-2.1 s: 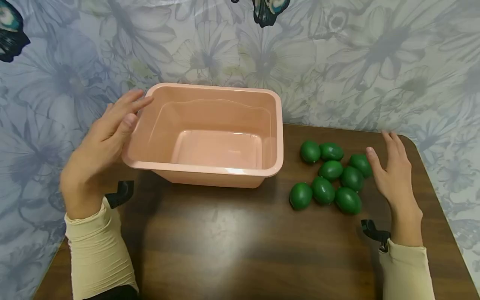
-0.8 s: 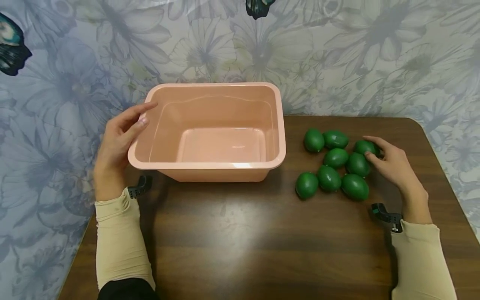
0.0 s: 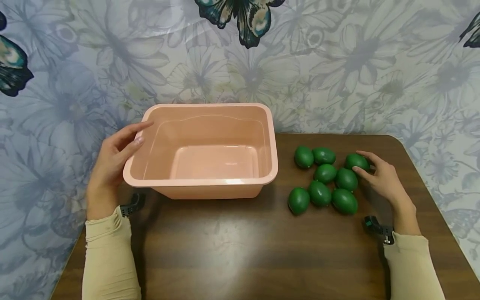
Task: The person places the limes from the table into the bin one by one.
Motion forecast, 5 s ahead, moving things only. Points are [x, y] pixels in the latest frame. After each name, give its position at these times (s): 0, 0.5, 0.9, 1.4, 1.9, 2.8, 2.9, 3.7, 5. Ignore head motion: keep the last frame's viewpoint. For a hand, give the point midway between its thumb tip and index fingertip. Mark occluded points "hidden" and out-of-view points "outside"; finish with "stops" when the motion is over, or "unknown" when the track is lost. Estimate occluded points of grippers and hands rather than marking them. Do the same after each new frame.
green lime: [357, 163] [360, 153] [350, 146] [324, 138] [314, 125] [291, 104] [286, 103] [257, 110] [194, 150]
right hand: [349, 159] [353, 150] [344, 144] [320, 136] [309, 123] [286, 101] [281, 101] [252, 107] [255, 112]

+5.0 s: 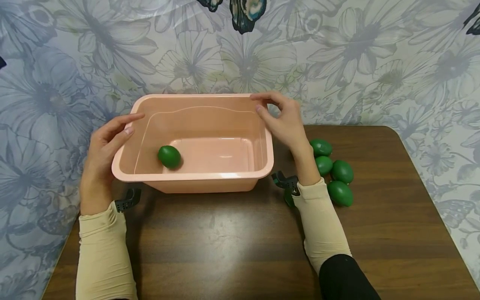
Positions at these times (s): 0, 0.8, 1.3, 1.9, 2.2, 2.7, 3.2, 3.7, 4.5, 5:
right hand: [249, 103] [269, 99] [287, 106] [316, 120] [325, 128] [341, 138] [362, 149] [370, 156] [340, 165] [335, 165]

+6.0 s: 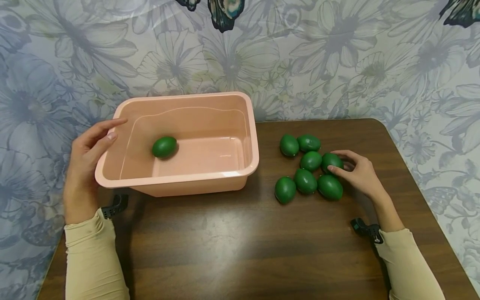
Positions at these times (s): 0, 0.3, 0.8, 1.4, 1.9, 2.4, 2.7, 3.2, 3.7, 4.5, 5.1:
green lime: [332, 163] [337, 160] [337, 150] [336, 145] [325, 134] [307, 115] [301, 115] [285, 107] [267, 100] [242, 94] [231, 101]
right hand: [324, 160] [330, 155] [331, 147] [330, 142] [318, 130] [300, 112] [295, 111] [282, 101] [262, 97] [237, 92] [225, 99]

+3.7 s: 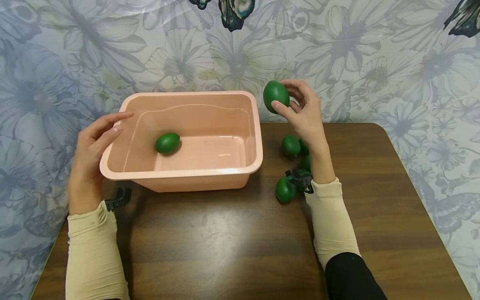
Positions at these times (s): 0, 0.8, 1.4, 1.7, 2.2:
green lime: [276, 97] [252, 90] [241, 97] [238, 105] [235, 145]
right hand: [270, 94] [247, 88] [235, 96] [236, 97] [243, 94]

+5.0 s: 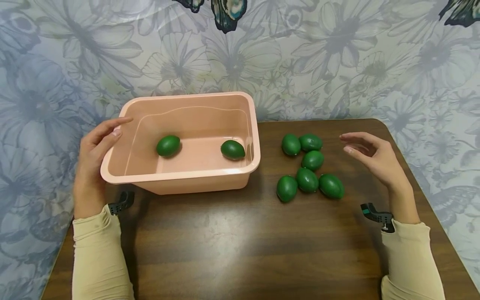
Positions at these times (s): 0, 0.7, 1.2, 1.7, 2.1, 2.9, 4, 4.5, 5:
green lime: [331, 186] [331, 186] [332, 185] [333, 184] [336, 174] [346, 147] [312, 119] [290, 100] [272, 93]
right hand: [338, 143] [327, 171] [321, 184] [322, 183] [327, 170] [338, 144] [306, 116] [284, 96] [265, 89]

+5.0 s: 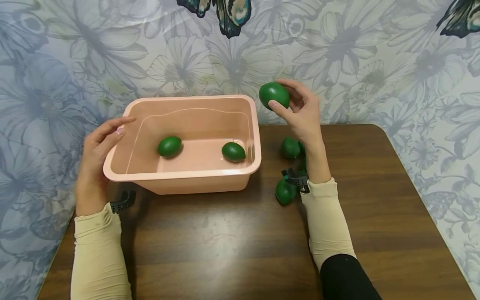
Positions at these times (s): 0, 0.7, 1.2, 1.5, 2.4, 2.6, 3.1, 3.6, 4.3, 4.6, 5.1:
green lime: [275, 96] [253, 98] [236, 109] [225, 142] stops
right hand: [267, 93] [244, 95] [239, 101] [242, 102] [254, 104] [263, 103] [276, 111] [302, 120] [346, 133] [334, 142] [320, 153]

